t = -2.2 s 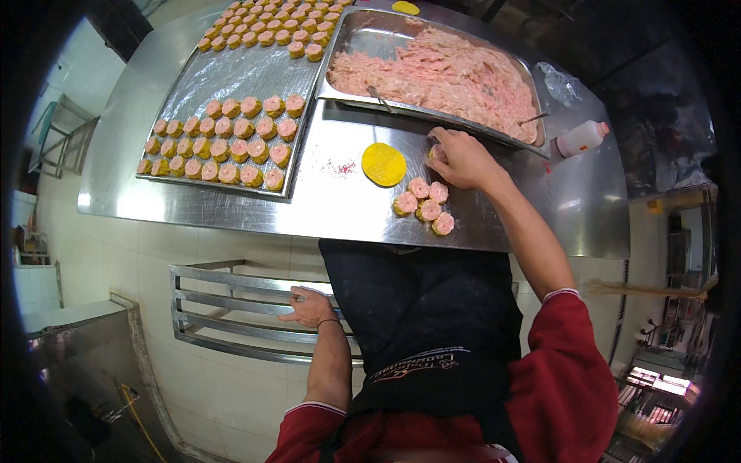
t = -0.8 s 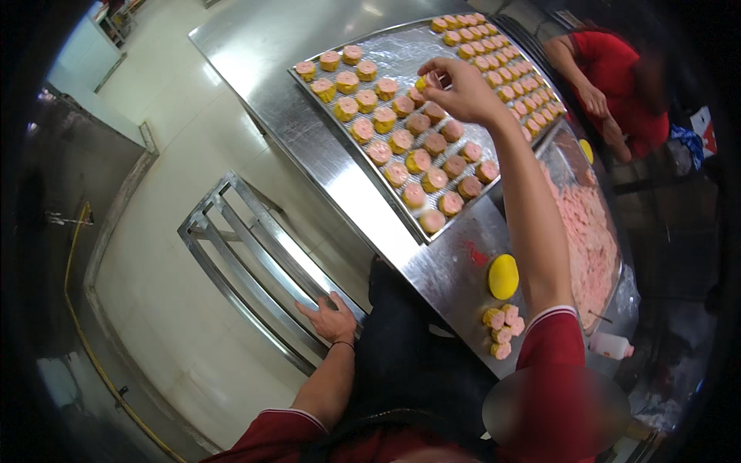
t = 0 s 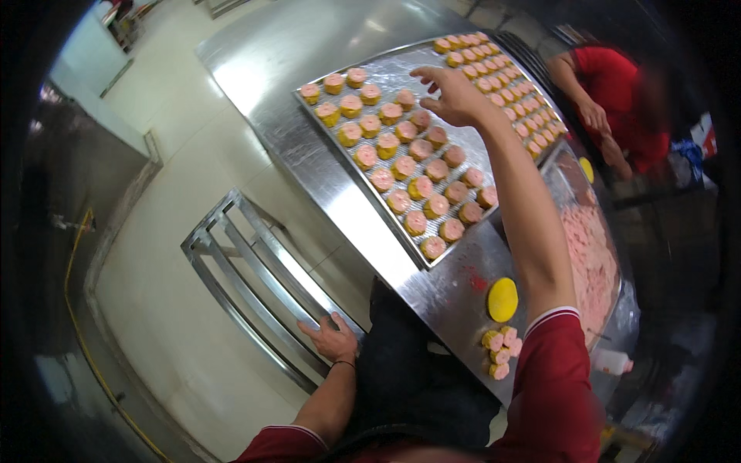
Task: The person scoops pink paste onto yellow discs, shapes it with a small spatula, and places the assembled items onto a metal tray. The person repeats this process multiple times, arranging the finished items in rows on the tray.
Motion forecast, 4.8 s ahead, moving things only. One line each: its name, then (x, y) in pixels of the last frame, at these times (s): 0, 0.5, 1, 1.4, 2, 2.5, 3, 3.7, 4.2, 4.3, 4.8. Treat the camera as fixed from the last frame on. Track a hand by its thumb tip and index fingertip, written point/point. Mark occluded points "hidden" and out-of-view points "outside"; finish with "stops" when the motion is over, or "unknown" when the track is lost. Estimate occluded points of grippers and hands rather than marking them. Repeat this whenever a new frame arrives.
yellow dumpling with pink filling: hidden (543, 351) (532, 345) (532, 344) (534, 347) (452, 197) (394, 78) (387, 80) stops
left hand: (332, 314)/(324, 318) (326, 303)/(316, 308) (325, 303)/(313, 308) (326, 302)/(314, 307) (325, 303)/(314, 307) (331, 311)/(322, 316) (335, 315)/(328, 320) (334, 317)/(327, 322) (334, 317)/(328, 321) (334, 317)/(327, 321) (329, 311)/(319, 316)
right hand: (422, 100)/(415, 77) (558, 372)/(563, 359) (527, 353)/(542, 334) (525, 346)/(552, 332) (528, 347)/(538, 339) (447, 221)/(446, 186) (390, 83)/(389, 70) (386, 85)/(381, 75) (389, 85)/(381, 79) (391, 82)/(381, 73) (557, 209)/(547, 169)

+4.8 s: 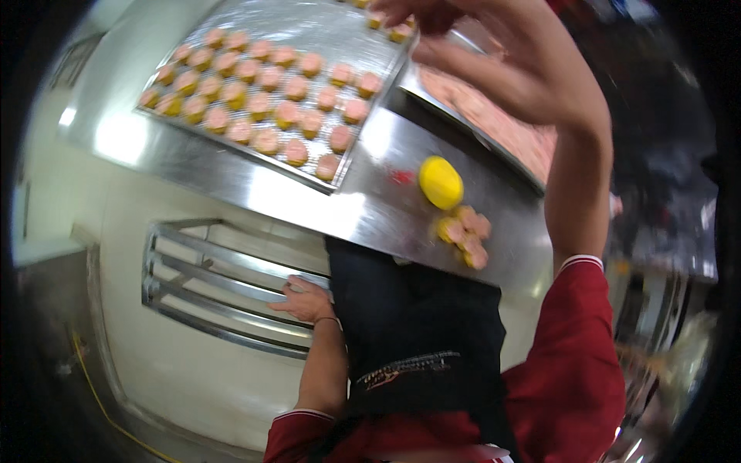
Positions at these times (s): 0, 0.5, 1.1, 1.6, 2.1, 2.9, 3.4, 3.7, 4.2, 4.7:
yellow dumpling with pink filling: (476, 257) (476, 257) (496, 243) (504, 246) (215, 13) (215, 26) (198, 33) stops
right hand: (433, 55)/(394, 17) (476, 273)/(488, 245) (481, 247)/(500, 239) (492, 251)/(497, 228) (216, 26)/(216, 11) (212, 34)/(205, 7) (273, 18)/outside (528, 257)/(520, 228) (479, 236)/(477, 213) (482, 236)/(488, 216)

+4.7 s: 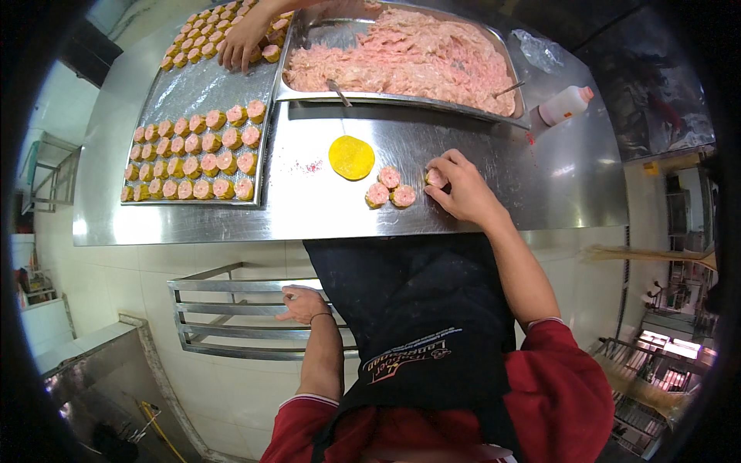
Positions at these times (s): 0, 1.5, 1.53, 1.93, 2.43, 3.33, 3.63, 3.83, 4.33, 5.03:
yellow dumpling with pink filling: (435, 177) (273, 88) (272, 88) (259, 91) stops
yellow dumpling with pink filling: (403, 196) (403, 196) (403, 196) (403, 196) (403, 196) (267, 64) stops
right hand: (433, 189)/(432, 167) (279, 89)/(270, 83) (279, 90)/(270, 84) (287, 104)/(273, 82) (400, 213)/(414, 180) (273, 75)/(264, 62) (273, 68)/(264, 65) (283, 70)/(275, 70) (262, 59)/(244, 48) (401, 187)/(390, 167)

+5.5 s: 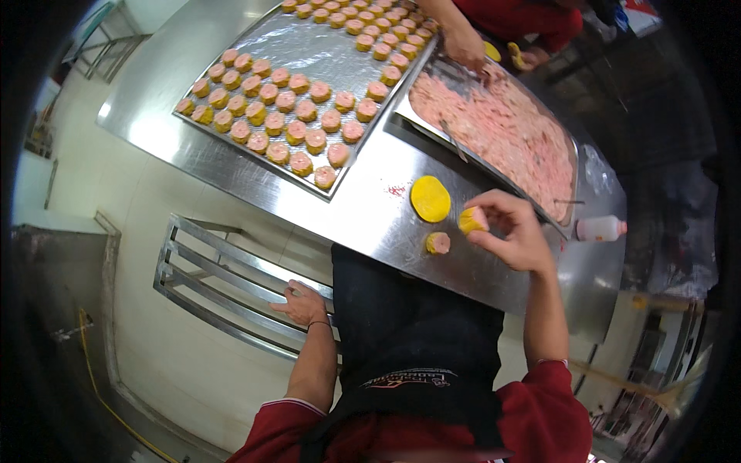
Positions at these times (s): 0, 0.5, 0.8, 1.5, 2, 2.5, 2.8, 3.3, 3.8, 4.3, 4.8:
yellow dumpling with pink filling: (474, 220) (355, 74) (355, 84) stops
yellow dumpling with pink filling: (438, 243) (438, 243) (438, 243) (438, 243) (412, 129) (369, 65) stops
left hand: (290, 280)/(288, 288) (293, 283)/(291, 289) (296, 283)/(293, 290) (289, 280)/(287, 289) (293, 281)/(290, 289) (294, 283)/(293, 291) (294, 283)/(290, 291) (287, 288)/(282, 297) (274, 279)/(271, 290) (285, 272)/(260, 276) (427, 228)/(426, 209)
right hand: (471, 235)/(467, 207) (357, 81)/(350, 72) (363, 85)/(354, 82) (434, 267)/(438, 235) (418, 142)/(404, 121) (376, 72)/(365, 67) (373, 74)/(362, 68) (501, 167)/(500, 157) (503, 280)/(503, 282) (490, 257)/(490, 258) (454, 201)/(458, 203)

